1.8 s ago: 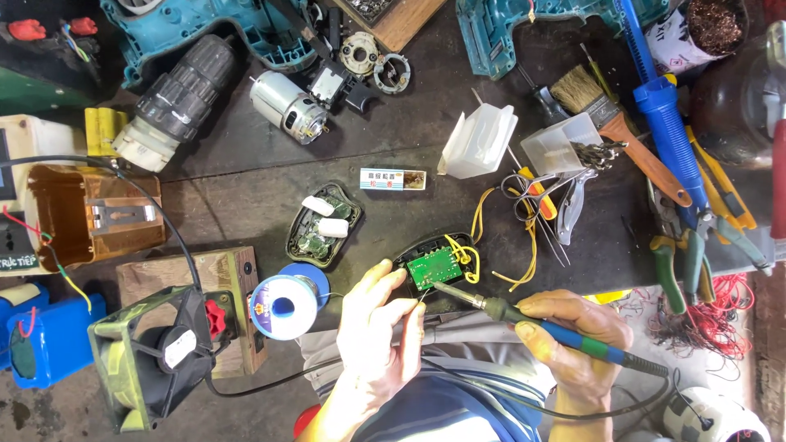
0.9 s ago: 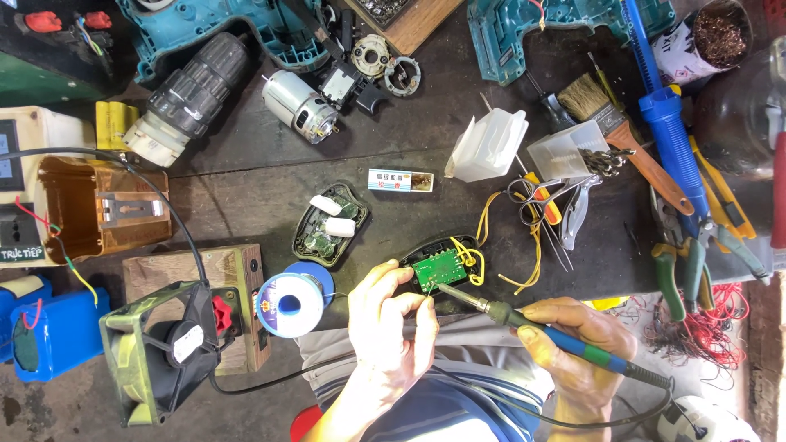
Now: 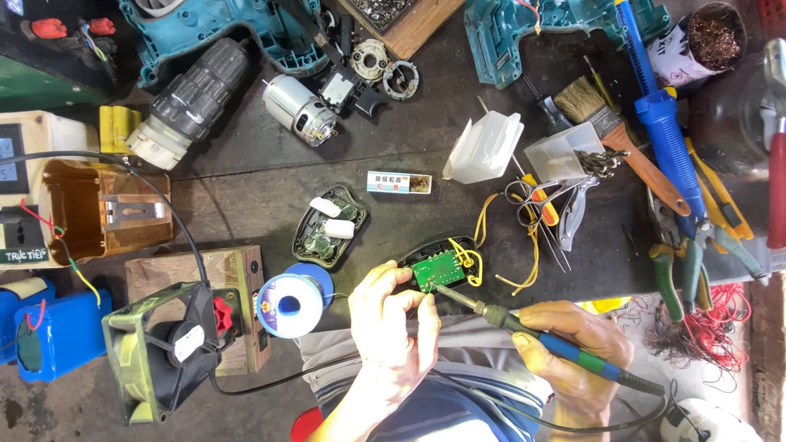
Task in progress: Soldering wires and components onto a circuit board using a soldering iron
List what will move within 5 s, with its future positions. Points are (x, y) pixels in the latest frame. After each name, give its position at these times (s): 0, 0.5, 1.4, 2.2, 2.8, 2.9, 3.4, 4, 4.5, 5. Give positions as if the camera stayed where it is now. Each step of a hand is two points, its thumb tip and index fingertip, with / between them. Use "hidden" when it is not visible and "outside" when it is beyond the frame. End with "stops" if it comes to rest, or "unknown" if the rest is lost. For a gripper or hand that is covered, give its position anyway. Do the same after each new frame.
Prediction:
thin solder wire: (430, 293) (430, 291) (424, 300) (424, 299) (422, 298) (423, 297) (423, 295) (420, 309) hidden hidden
left hand: (426, 297)/(419, 298) (427, 296)/(419, 293) (418, 307)/(412, 303) (417, 304)/(412, 300) (417, 305)/(411, 302) (418, 304)/(411, 300) (418, 301)/(410, 297) (409, 316)/(405, 315) (424, 308)/(397, 252) (413, 299)/(412, 260)

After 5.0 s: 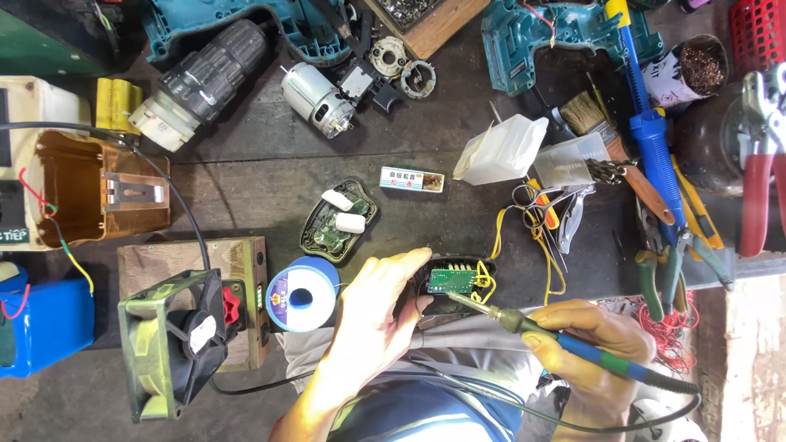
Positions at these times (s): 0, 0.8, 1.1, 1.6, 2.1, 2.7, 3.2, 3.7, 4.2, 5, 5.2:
blue-handled soldering iron: (567, 344) (561, 335) (564, 332) (566, 330) (572, 332) (570, 327) (544, 303) (548, 311) (543, 299) stops
right hand: (527, 341)/(541, 320) (521, 334)/(535, 313) (520, 330)/(531, 315) (522, 327)/(531, 314) (528, 335)/(537, 319) (519, 334)/(528, 314) (490, 317)/(488, 301) (501, 323)/(498, 312) (487, 315)/(482, 298) stops

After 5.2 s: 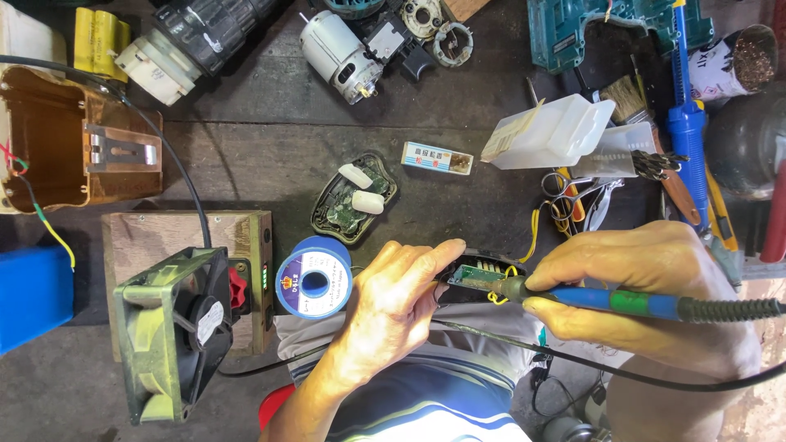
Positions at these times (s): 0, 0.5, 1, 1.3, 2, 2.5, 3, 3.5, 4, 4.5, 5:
blue-handled soldering iron: (594, 298) (593, 299) (598, 301) (618, 323) (611, 323) (609, 316) (603, 312) (601, 311) (600, 309) (600, 311) (609, 320)
green circuit board in black case with yellow wires: (478, 276) (477, 276) (476, 276) (475, 275) (474, 268) (474, 266) stops
left hand: (435, 278)/(458, 247) (434, 277)/(459, 247) (435, 278)/(457, 248) (434, 279)/(455, 245) (451, 282)/(452, 239) (452, 281)/(451, 239) (452, 281)/(452, 238) (453, 280)/(452, 239) (452, 279)/(452, 239) (446, 289)/(444, 230) (440, 319)/(434, 310)
right hand: (529, 313)/(521, 294) (527, 311)/(522, 295) (534, 311)/(531, 295) (546, 323)/(554, 313) (556, 319)/(569, 304) (557, 314)/(568, 298) (553, 308)/(564, 294) (550, 307)/(565, 289) (551, 307)/(563, 288) (548, 304)/(562, 290) (563, 310)/(575, 295)

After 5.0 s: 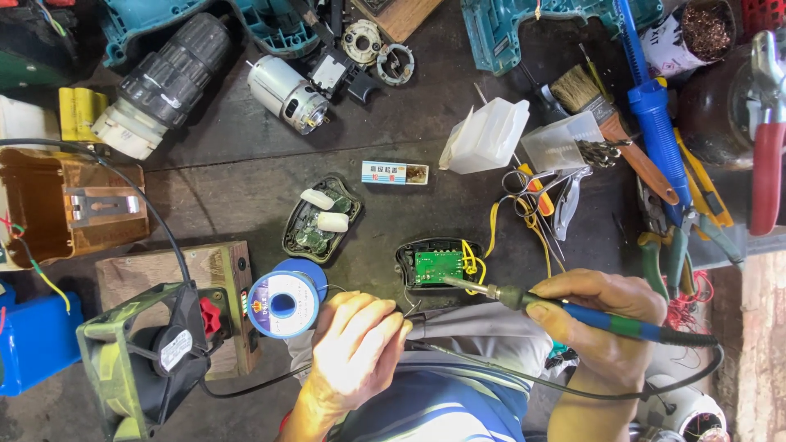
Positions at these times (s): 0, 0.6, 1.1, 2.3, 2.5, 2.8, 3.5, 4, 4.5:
blue-handled soldering iron: (575, 313) (563, 328) (558, 324) (553, 319) (554, 321) (554, 322) (555, 323) (555, 324) (573, 333)
thin solder wire: (411, 306) (420, 298) (425, 292) (424, 292) (424, 291) (425, 290) (423, 288) (420, 308) (408, 297)
left hand: (407, 327)/(400, 318) (421, 310)/(411, 308) (426, 305)/(417, 309) (422, 305)/(418, 305) (421, 304)/(419, 301) (421, 302)/(419, 301) (421, 299)/(419, 298) (420, 320)/(407, 315) (418, 298)/(399, 232)
right hand: (529, 307)/(540, 290) (520, 317)/(532, 306) (518, 312)/(528, 304) (517, 306)/(528, 296) (517, 309)/(528, 296) (516, 310)/(526, 298) (515, 313)/(527, 299) (516, 314)/(529, 300) (537, 320)/(547, 304)

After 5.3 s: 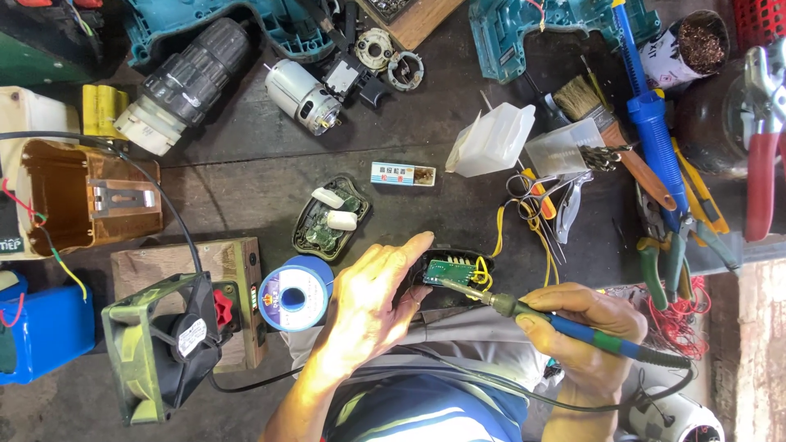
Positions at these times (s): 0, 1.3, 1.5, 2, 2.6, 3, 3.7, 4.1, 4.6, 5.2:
blue-handled soldering iron: (559, 324) (552, 307) (550, 308) (548, 308) (546, 306) (544, 306) (533, 306) (530, 310) (574, 350) (562, 374)
left hand: (421, 281)/(425, 240) (415, 284)/(423, 240) (413, 285)/(423, 241) (410, 284)/(426, 244) (409, 285)/(424, 244) (408, 285)/(424, 242) (410, 284)/(424, 242) (408, 286)/(423, 241) (421, 291)/(416, 239) (438, 303)/(422, 255)
right hand: (519, 321)/(534, 304) (497, 309)/(503, 294) (498, 310)/(499, 295) (500, 315)/(495, 298) (499, 314)/(494, 296) (496, 314)/(491, 296) (482, 311)/(480, 302) (475, 315)/(475, 307) (517, 337)/(525, 321) (524, 366)/(544, 356)

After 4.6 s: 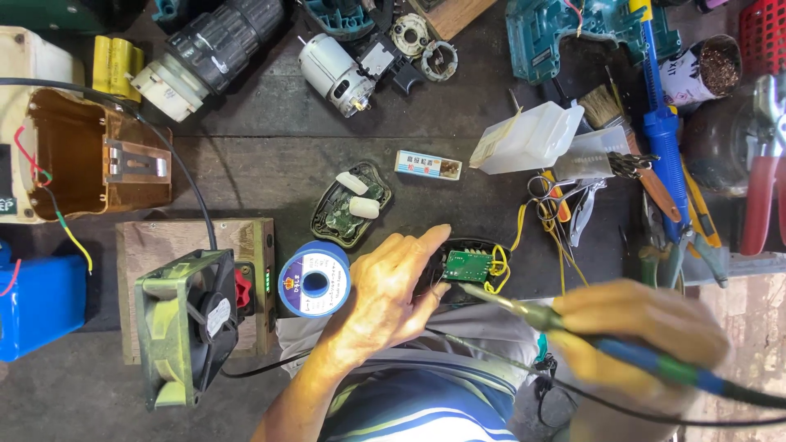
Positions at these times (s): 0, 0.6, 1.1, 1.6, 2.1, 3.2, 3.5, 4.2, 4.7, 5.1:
blue-handled soldering iron: (608, 349) (579, 372) (574, 364) (570, 362) (578, 362) (569, 357) (570, 357) (573, 344) stops
green circuit board in black case with yellow wires: (467, 265) (476, 271) (473, 270) (473, 269) (473, 269) (474, 270) (474, 271) (481, 272) stops
left hand: (442, 285)/(445, 232) (460, 297)/(450, 248) (456, 293)/(448, 245) (456, 293)/(447, 244) (457, 294)/(447, 245) (455, 290)/(451, 243) (456, 289)/(451, 242) (468, 287)/(458, 245) stops
right hand: (547, 334)/(558, 319) (541, 363)/(563, 354) (532, 354)/(554, 345) (532, 351)/(551, 345) (537, 349)/(558, 342) (532, 346)/(551, 340) (529, 348)/(550, 338) (534, 337)/(555, 325) stops

